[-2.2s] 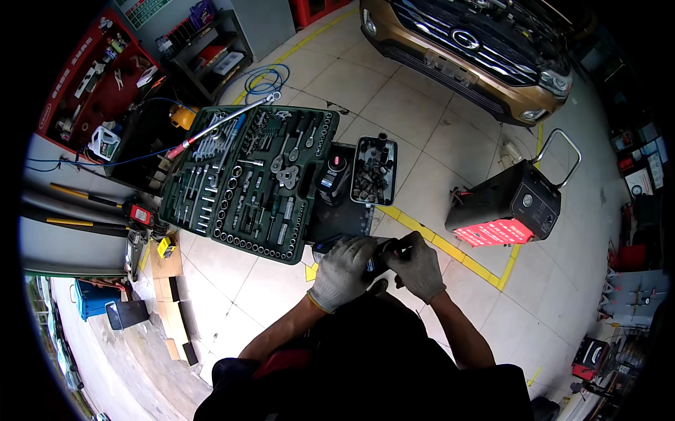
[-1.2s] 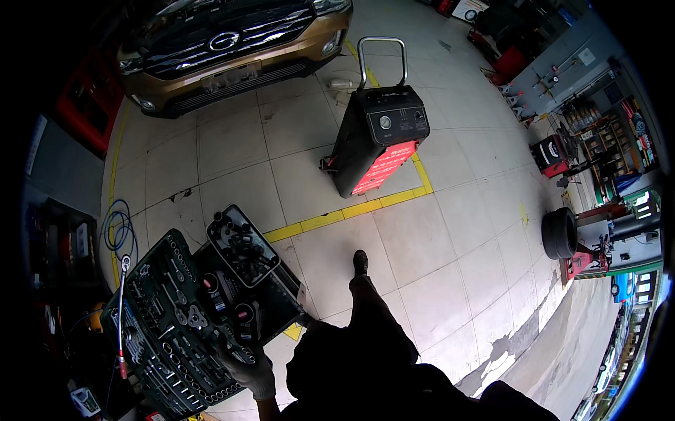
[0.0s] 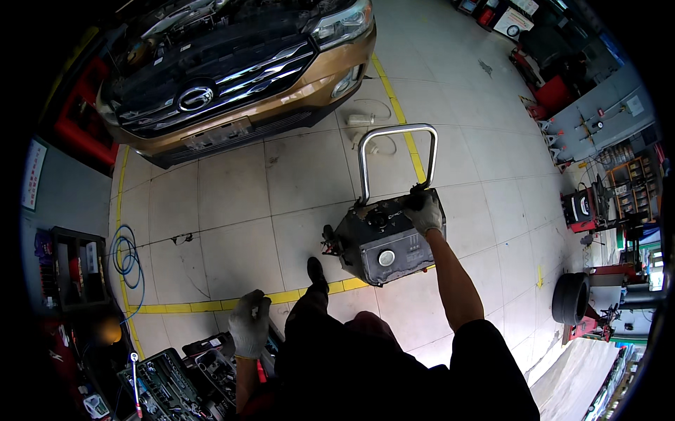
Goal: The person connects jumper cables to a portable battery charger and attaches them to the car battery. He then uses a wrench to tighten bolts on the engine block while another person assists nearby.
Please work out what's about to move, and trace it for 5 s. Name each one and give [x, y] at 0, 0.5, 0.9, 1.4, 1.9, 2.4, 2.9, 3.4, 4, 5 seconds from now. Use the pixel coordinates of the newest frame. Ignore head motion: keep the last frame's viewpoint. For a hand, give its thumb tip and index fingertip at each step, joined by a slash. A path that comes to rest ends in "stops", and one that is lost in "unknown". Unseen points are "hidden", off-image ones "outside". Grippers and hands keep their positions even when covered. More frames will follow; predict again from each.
round black filler cap: [417, 198] [372, 212] [373, 216] [377, 216] [376, 219] [376, 219] [376, 219] hidden hidden hidden
black jumper cable with red and black clamps: [331, 244] [331, 244] [331, 244] [331, 244] [331, 244] [331, 244] [331, 244] [334, 257] [329, 252] [338, 258]
left hand: [266, 301]/[259, 295] [262, 253]/[257, 250] [280, 252]/[274, 247] [254, 251]/[249, 250] [228, 203]/[227, 200] [201, 189]/[200, 187] [264, 198]/[266, 195] [296, 232]/[301, 227] [297, 241]/[297, 245] [316, 245]/[315, 244]
right hand: [405, 212]/[419, 191] [378, 230]/[373, 207] [370, 223]/[380, 205] [387, 216]/[393, 208] [358, 274]/[357, 280] [318, 254]/[324, 262] [316, 247]/[330, 266] [324, 251]/[320, 257] [333, 257]/[333, 252] [338, 255]/[339, 258]

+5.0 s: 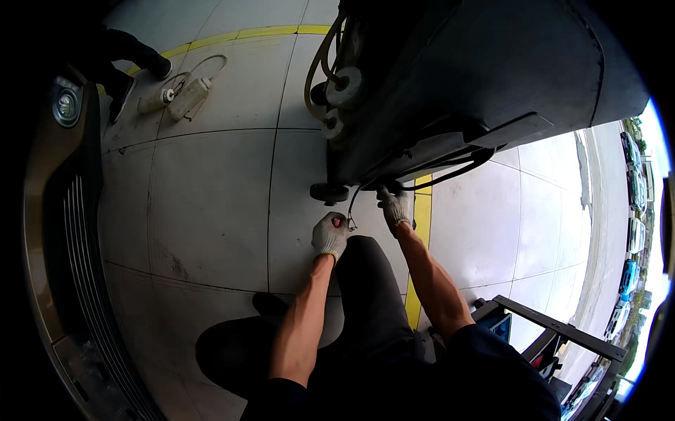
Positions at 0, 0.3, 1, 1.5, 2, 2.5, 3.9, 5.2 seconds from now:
black jumper cable with red and black clamps: [385, 185] [391, 189] [405, 230] [455, 314] [300, 320] [336, 264] [452, 388] [372, 305]
left hand: [346, 220]/[343, 220] [350, 217]/[350, 211] [354, 240]/[357, 236] [313, 289]/[322, 279] [244, 323]/[259, 306] [250, 328]/[271, 312] [382, 366]/[381, 352] [340, 348]/[335, 333]
right hand: [378, 184]/[381, 185] [380, 186]/[385, 192] [414, 210]/[413, 205] [602, 103]/[567, 50] [320, 316]/[312, 304] [341, 179]/[334, 185] [558, 144]/[512, 128] [401, 238]/[399, 241]

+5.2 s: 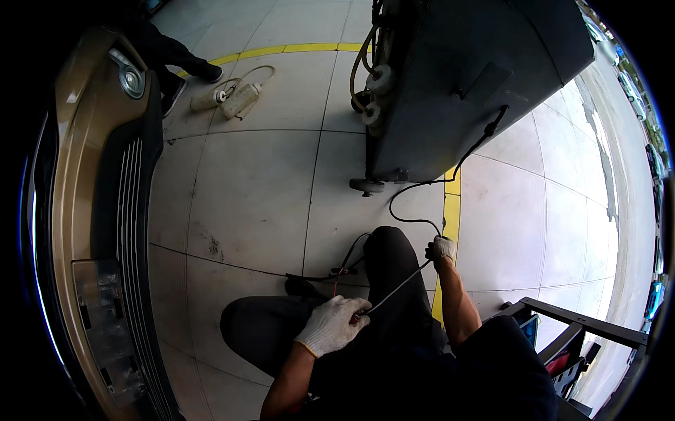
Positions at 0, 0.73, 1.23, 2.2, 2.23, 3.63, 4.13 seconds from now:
black jumper cable with red and black clamps: [404, 282] [337, 240] [104, 281] hidden hidden hidden hidden
left hand: [369, 319]/[365, 306] [239, 297]/[242, 288] unknown
right hand: [435, 235]/[432, 238] [407, 253]/[403, 246] [283, 224]/[295, 235] unknown

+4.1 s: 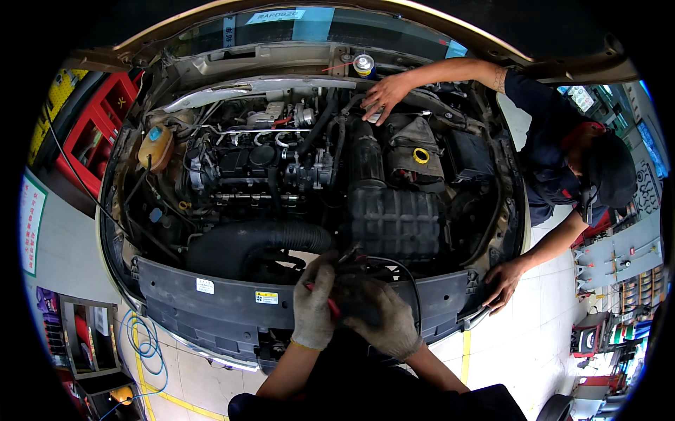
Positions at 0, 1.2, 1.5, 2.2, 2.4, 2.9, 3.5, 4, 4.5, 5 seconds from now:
black jumper cable with red and black clamps: [359, 260] [401, 276] [427, 250] [429, 250] [430, 247] [429, 233] [426, 227] [423, 223] [437, 214] [463, 212]
left hand: [330, 267]/[339, 256] [321, 271]/[334, 262] [399, 247]/[401, 242] [409, 236]/[411, 235] [408, 238]/[411, 238] [408, 237]/[408, 235] [405, 235]/[407, 232] [397, 225]/[397, 221] [437, 225]/[424, 201] [391, 262]/[377, 250]
right hand: [350, 321]/[365, 283] [448, 222]/[453, 219] [430, 184]/[445, 184] [421, 197]/[434, 197] [418, 193]/[434, 194] [420, 187]/[431, 183] [421, 172]/[426, 177] [436, 159]/[445, 156] [407, 261]/[416, 224] [474, 197]/[462, 201]

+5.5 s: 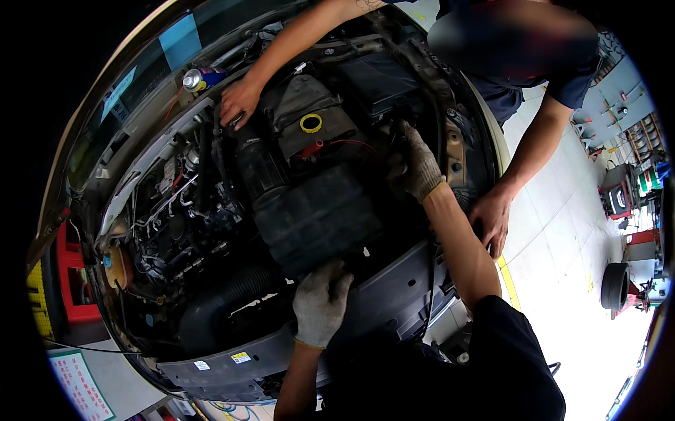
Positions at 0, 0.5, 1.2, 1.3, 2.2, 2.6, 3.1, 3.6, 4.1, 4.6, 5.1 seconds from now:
black jumper cable with red and black clamps: [385, 158] [384, 178] [369, 208] [357, 195] [336, 175] [330, 201] [322, 204] [361, 197] [386, 132] [362, 157] [343, 166]
left hand: [354, 277]/[345, 263] [443, 313]/[432, 306] [337, 285]/[342, 291] [297, 270]/[306, 276] [281, 262]/[274, 254] [301, 254]/[292, 250] [288, 250]/[280, 249] [320, 269]/[312, 267] [387, 227]/[365, 214] [418, 187]/[401, 177] [411, 170]/[415, 178]
right hand: [404, 123]/[397, 131] [380, 85]/[371, 95] [403, 112]/[390, 112] [403, 112]/[390, 110] [350, 141]/[351, 143] [356, 138]/[360, 143] [352, 141]/[347, 141] [414, 114]/[407, 114] [439, 104]/[420, 99] [375, 184]/[370, 162] [364, 186]/[352, 164]

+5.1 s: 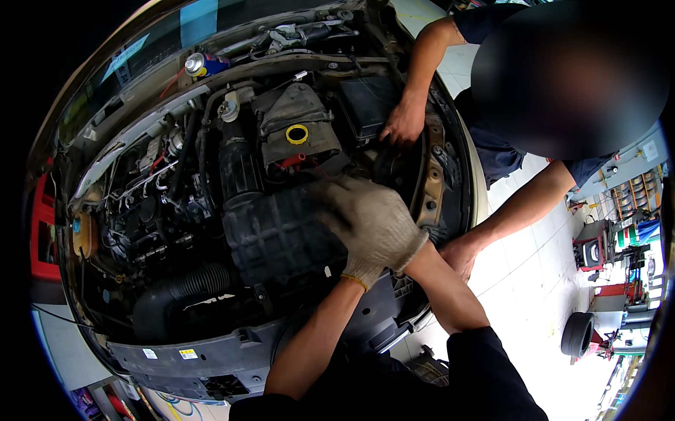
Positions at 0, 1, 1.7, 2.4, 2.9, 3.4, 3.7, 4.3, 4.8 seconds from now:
black jumper cable with red and black clamps: [322, 184] [342, 207] [344, 192] [348, 198] [367, 171] [362, 173] [366, 166] [359, 167] [416, 402]
left hand: [389, 200]/[391, 209] [352, 222]/[352, 190] [343, 195]/[345, 193] [358, 231]/[345, 203] [368, 281]/[361, 270] [367, 282]/[360, 274] [367, 283]/[359, 275] [364, 277]/[358, 273] [337, 239]/[331, 223]
right hand: [338, 209]/[330, 185] [376, 213]/[378, 190] [369, 201]/[373, 191] [368, 184]/[360, 188] [388, 160]/[391, 160] [388, 163]/[391, 165] [391, 157]/[394, 159] [395, 146]/[393, 166] [377, 295]/[387, 282]

